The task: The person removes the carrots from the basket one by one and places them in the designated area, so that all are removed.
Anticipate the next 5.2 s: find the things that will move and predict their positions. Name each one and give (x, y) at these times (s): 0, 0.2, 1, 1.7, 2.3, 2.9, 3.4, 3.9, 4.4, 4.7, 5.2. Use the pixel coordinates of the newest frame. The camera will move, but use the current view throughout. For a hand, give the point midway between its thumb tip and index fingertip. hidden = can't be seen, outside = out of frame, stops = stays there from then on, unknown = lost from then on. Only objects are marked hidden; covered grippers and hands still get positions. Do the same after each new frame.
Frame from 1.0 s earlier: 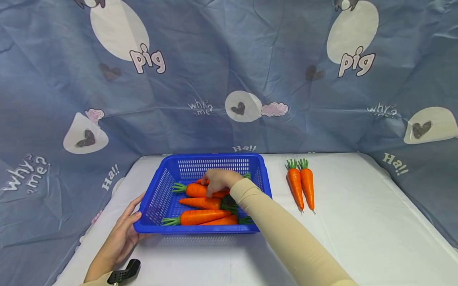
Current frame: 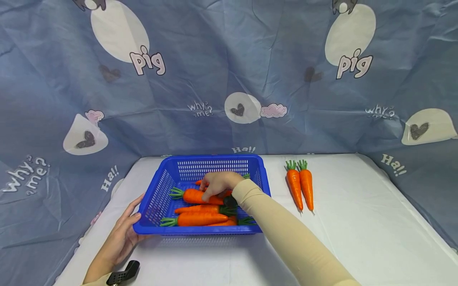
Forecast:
orange carrot with green top: (200, 197) (200, 196) (211, 184) (223, 167) (235, 160) (244, 156) (257, 156) (269, 156) (287, 159) (299, 162) (320, 171)
right hand: (197, 196) (198, 195) (207, 183) (221, 169) (233, 161) (243, 157) (254, 156) (267, 156) (284, 159) (295, 162) (317, 171)

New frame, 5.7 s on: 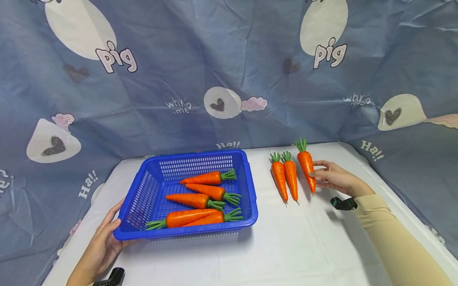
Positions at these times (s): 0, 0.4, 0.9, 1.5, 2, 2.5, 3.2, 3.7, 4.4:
orange carrot with green top: (308, 169) (311, 178) (309, 178) (305, 179) stops
right hand: (305, 169) (303, 176) (302, 178) (302, 177) (303, 179) (301, 169) (290, 157) (264, 159) (228, 167)

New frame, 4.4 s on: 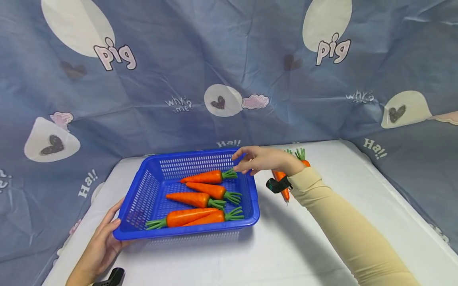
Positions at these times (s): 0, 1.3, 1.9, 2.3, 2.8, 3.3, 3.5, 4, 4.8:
right hand: (229, 166) (179, 198) (174, 207) (175, 214) (177, 219) stops

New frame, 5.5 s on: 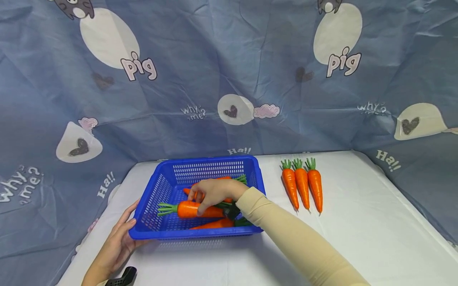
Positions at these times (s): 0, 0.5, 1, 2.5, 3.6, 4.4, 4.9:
orange carrot with green top: (198, 211) (205, 199) (209, 190) (239, 175) (256, 171) (277, 171) (285, 172)
right hand: (189, 209) (194, 196) (198, 182) (232, 164) (250, 160) (270, 162) (278, 162)

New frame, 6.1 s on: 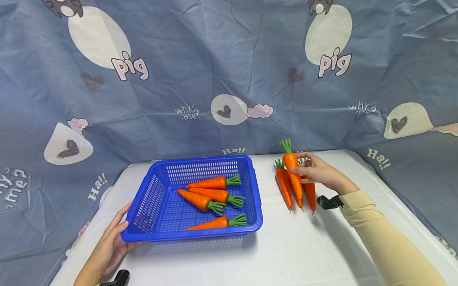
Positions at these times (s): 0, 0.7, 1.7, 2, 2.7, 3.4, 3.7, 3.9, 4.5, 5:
orange carrot with green top: (294, 177) (305, 177) (321, 181) (323, 182) (322, 186) stops
right hand: (289, 164) (300, 165) (317, 171) (319, 173) (318, 177) stops

